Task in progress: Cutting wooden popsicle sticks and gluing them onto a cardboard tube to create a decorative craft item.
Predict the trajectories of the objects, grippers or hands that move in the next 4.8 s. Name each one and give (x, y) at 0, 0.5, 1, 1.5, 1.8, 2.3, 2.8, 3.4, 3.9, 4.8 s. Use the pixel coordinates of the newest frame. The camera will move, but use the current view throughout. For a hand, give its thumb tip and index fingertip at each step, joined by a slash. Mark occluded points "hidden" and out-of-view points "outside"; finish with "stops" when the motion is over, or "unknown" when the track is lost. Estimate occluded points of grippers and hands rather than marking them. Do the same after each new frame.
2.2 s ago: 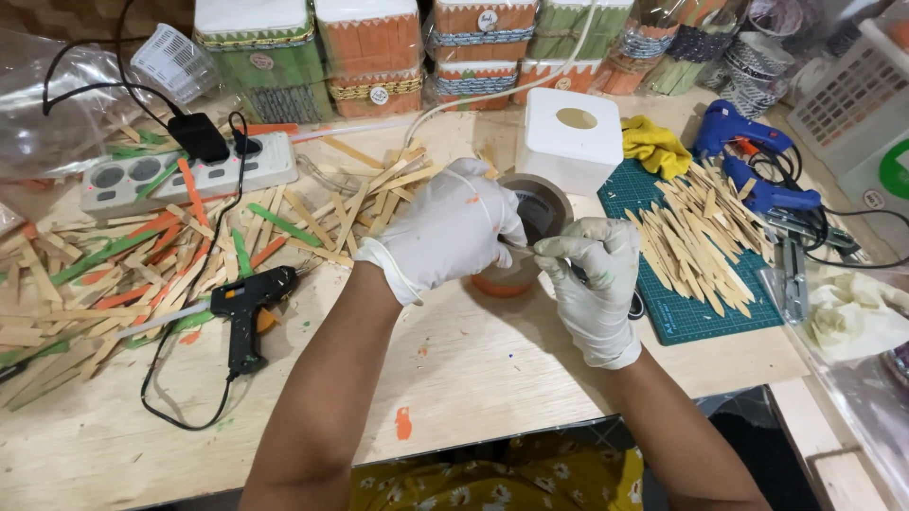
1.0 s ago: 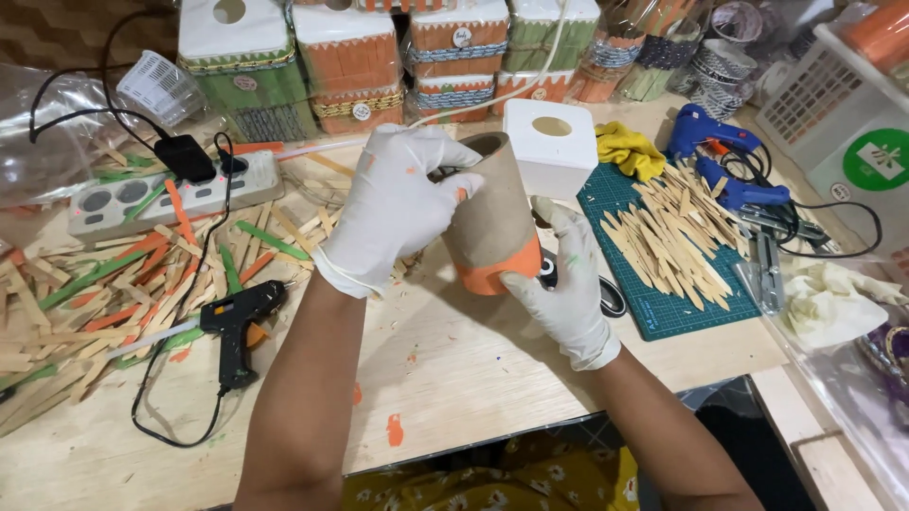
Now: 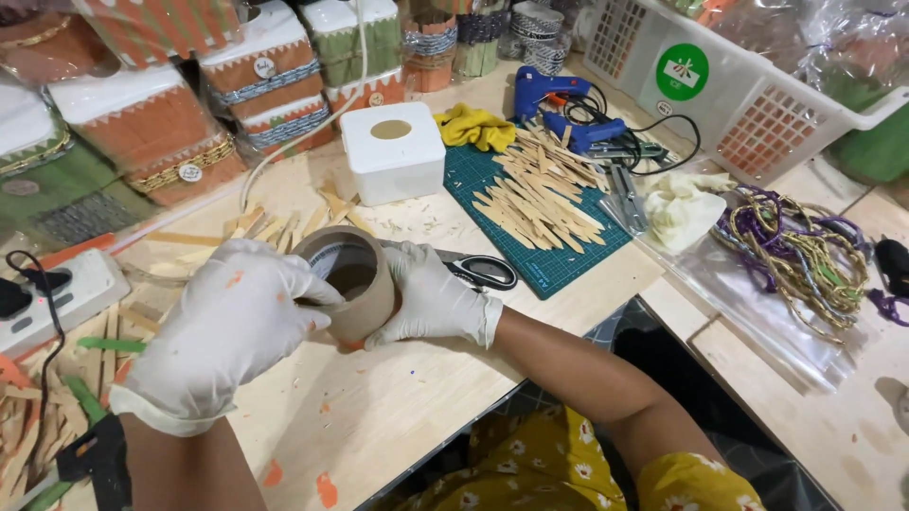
cardboard tube with orange base: (351, 288) (358, 274) (338, 264) (366, 273) (367, 274) (361, 255) stops
black hot glue gun: (97, 457) (97, 457) (97, 457) (97, 457) (97, 457) (97, 457) (97, 457) (80, 459) (199, 322) (272, 319)
pointed wooden popsicle stick: hidden hidden hidden (470, 178) (408, 197) (306, 306) outside outside outside (164, 310)
left hand: (322, 325)/(341, 302) (328, 301)/(351, 274) (300, 283)/(317, 265) (360, 306)/(359, 285) (363, 302)/(353, 284) (283, 326)/(271, 308) outside outside outside (145, 333)/(136, 327)
right hand: (368, 346)/(354, 252) (534, 232)/(542, 221) (560, 223)/(558, 211) (480, 206)/(479, 206) (422, 211)/(424, 208) (353, 301)/(360, 275) outside/(164, 496) (124, 506)/(163, 477) (241, 359)/(232, 338) (288, 334)/(267, 316)

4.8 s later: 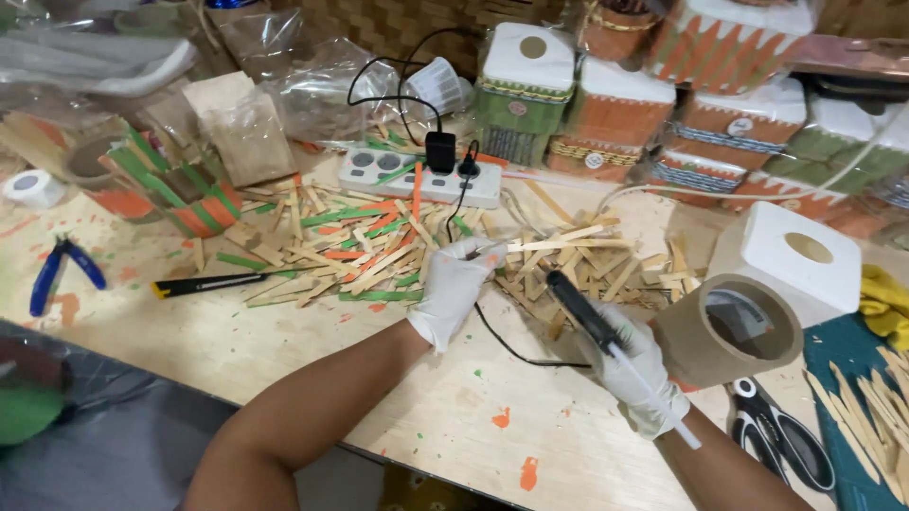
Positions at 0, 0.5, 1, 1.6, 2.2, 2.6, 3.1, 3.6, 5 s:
black hot glue gun: (585, 314) (602, 306) (604, 306) (599, 303) (601, 302) (597, 303) (596, 302) (589, 304) (538, 341)
pointed wooden popsicle stick: (528, 246) (540, 252) (546, 262) (535, 267) (535, 268) (535, 269) (535, 268) (534, 269) (748, 419)
left hand: (507, 251)/(503, 242) (521, 255)/(514, 246) (529, 270)/(521, 254) (533, 274)/(523, 259) (532, 273)/(523, 258) (530, 274)/(522, 258) (529, 272)/(521, 259) (528, 273)/(517, 258) (717, 383)/(695, 380)
right hand: (580, 333)/(579, 307) (594, 330)/(590, 345) (593, 328)/(584, 348) (590, 322)/(582, 346) (591, 315)/(582, 353) (590, 320)/(579, 343) (596, 319)/(579, 332) (580, 318)/(582, 332) (780, 449)/(793, 458)

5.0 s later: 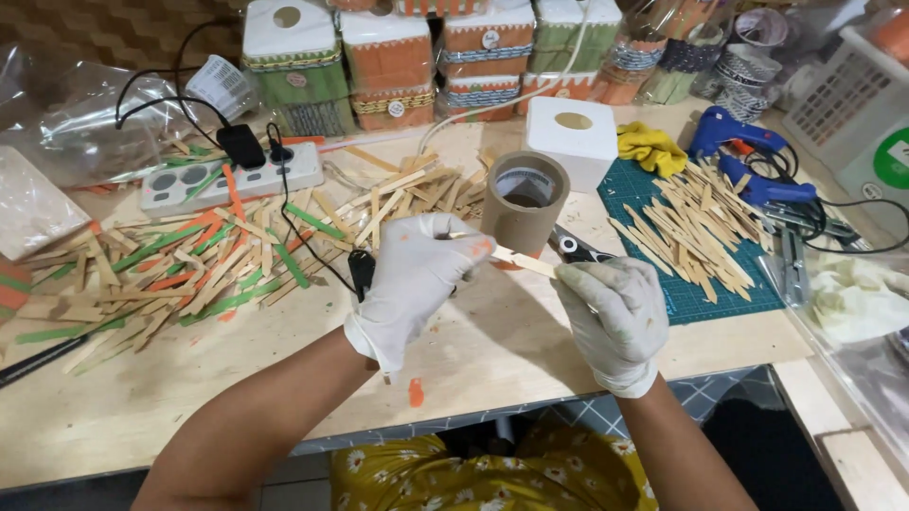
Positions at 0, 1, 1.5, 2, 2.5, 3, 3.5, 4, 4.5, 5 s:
cardboard tube with orange base: (521, 207) (505, 199) (485, 182) (483, 181) (486, 182) stops
pointed wooden popsicle stick: (525, 261) (573, 233) (492, 199) stops
left hand: (498, 244)/(484, 250) (502, 215)/(508, 177) (470, 179)/(469, 142) (479, 181)/(482, 145) (486, 170)/(477, 150) (482, 175)/(470, 155) (485, 175)/(469, 150) (485, 178)/(469, 154) (485, 176)/(467, 150) (499, 178)/(480, 152)
right hand: (553, 273)/(558, 275) (556, 277)/(568, 271) (512, 236)/(520, 225) (510, 230)/(520, 220) (514, 228)/(520, 220) (527, 217)/(541, 213) (510, 230)/(535, 223) (512, 226)/(536, 223) stops

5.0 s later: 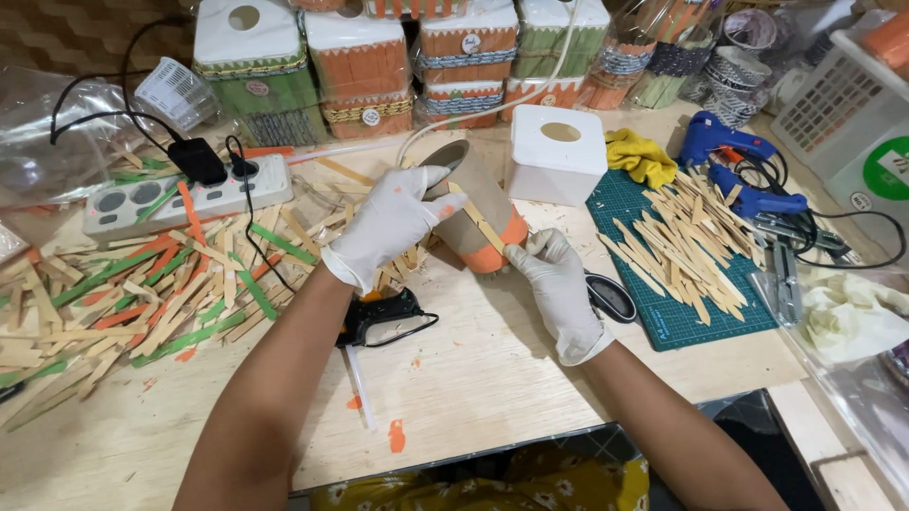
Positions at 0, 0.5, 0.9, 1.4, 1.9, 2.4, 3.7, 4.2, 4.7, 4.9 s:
cardboard tube with orange base: (473, 206) (472, 206) (470, 208) (473, 214) (479, 222) (478, 224) (467, 219) stops
pointed wooden popsicle stick: (477, 219) (478, 221) (477, 226) (482, 246) (482, 255) (480, 260) (459, 254) stops
pointed wooden popsicle stick: hidden hidden hidden hidden hidden (608, 243) (608, 215) (385, 254) (364, 288) (355, 315)
left hand: (481, 203)/(460, 170) (479, 205)/(469, 171) (476, 207)/(465, 178) (471, 232)/(478, 205) (484, 236)/(488, 220) (488, 242)/(492, 231) (401, 218)/(405, 205) (371, 250)/(373, 263) (361, 282)/(371, 304) (345, 304)/(364, 307)
right hand: (503, 246)/(526, 250) (505, 252)/(528, 251) (501, 258)/(524, 255) (596, 245)/(596, 238) (613, 255)/(616, 252) (606, 255)/(612, 247) (616, 227)/(608, 212) (404, 270)/(401, 258) (399, 304)/(385, 289) (381, 327)/(362, 307)

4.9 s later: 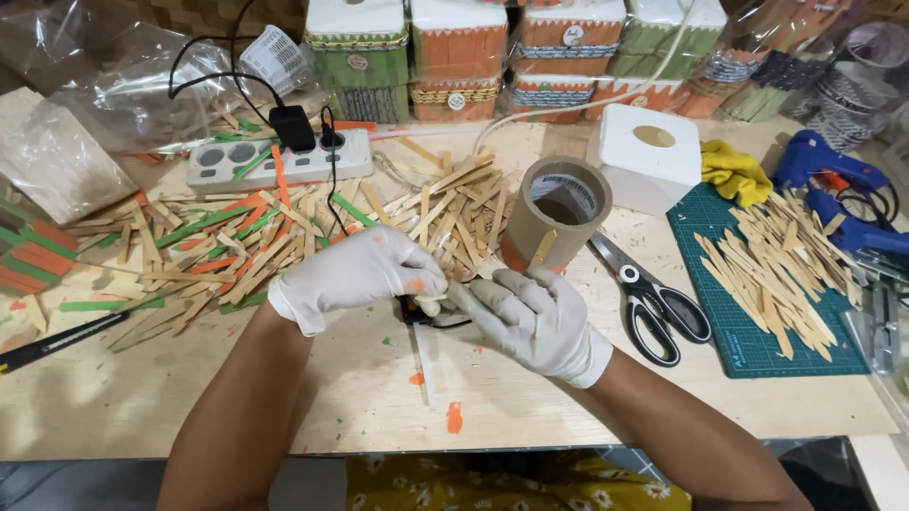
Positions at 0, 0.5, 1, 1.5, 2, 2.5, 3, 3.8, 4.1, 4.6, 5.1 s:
black hot glue gun: (420, 307) (420, 307) (409, 285) (417, 321) (449, 334) (473, 324) (481, 335) (533, 267) (527, 279) (529, 269) (533, 268)
pointed wooden popsicle stick: (442, 295) (368, 120) (336, 124) (316, 120) (377, 189) (381, 232) (412, 212) (451, 210) (472, 224) stops
left hand: (431, 283)/(446, 288) (345, 169)/(357, 169) (333, 177)/(341, 162) (316, 174)/(327, 170) (378, 203)/(380, 195) (399, 214)/(395, 212) (414, 218)/(411, 217) (428, 255)/(430, 243) (448, 266)/(449, 260) (445, 268)/(441, 257) (446, 273)/(442, 264)
right hand: (469, 310)/(454, 288) (440, 326)/(436, 271) (436, 316)/(431, 263) (450, 320)/(441, 277) (492, 349)/(463, 301) (505, 310)/(497, 297) (506, 320)/(497, 297) (508, 283)/(515, 245) (509, 297)/(518, 264) (503, 279)/(509, 266) (501, 279)/(508, 261)

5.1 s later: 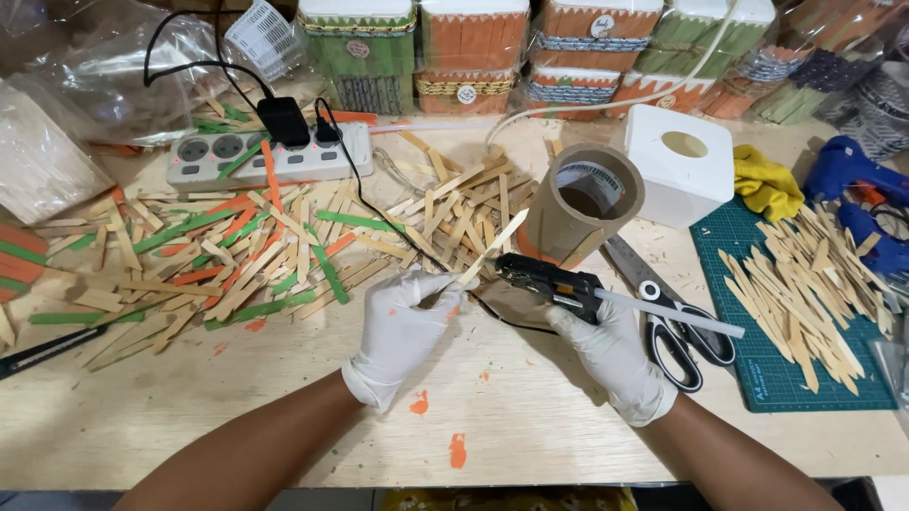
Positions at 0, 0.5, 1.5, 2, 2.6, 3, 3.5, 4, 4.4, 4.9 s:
cardboard tube with orange base: (579, 206) (579, 206) (579, 206) (579, 206) (579, 206) (568, 204) (547, 178) (550, 178) (557, 181) (561, 182)
black hot glue gun: (552, 287) (554, 286) (463, 342) (476, 337) stops
pointed wooden popsicle stick: (584, 247) (584, 247) (584, 247) (584, 247) (584, 247) (569, 231) (557, 193) (558, 202) (565, 205) (566, 205)
pointed wooden popsicle stick: (493, 247) (492, 248) (452, 204) (568, 305) (688, 241) (629, 228) (574, 181) (569, 189) stops
left hand: (459, 293)/(456, 284) (462, 293)/(458, 284) (429, 252)/(426, 239) (514, 323)/(524, 313) (545, 256)/(590, 199) (548, 232)/(556, 182) (543, 201)/(542, 134) (545, 197)/(534, 144) (544, 148)/(545, 142) (570, 193)/(551, 157)
right hand: (521, 304)/(529, 284) (528, 307)/(535, 288) (486, 386)/(483, 317) (607, 322)/(607, 314) (676, 266)/(684, 265) (613, 264)/(621, 262) (580, 216)/(583, 208) (577, 222)/(582, 214) (575, 225)/(580, 216) (571, 228)/(576, 218)

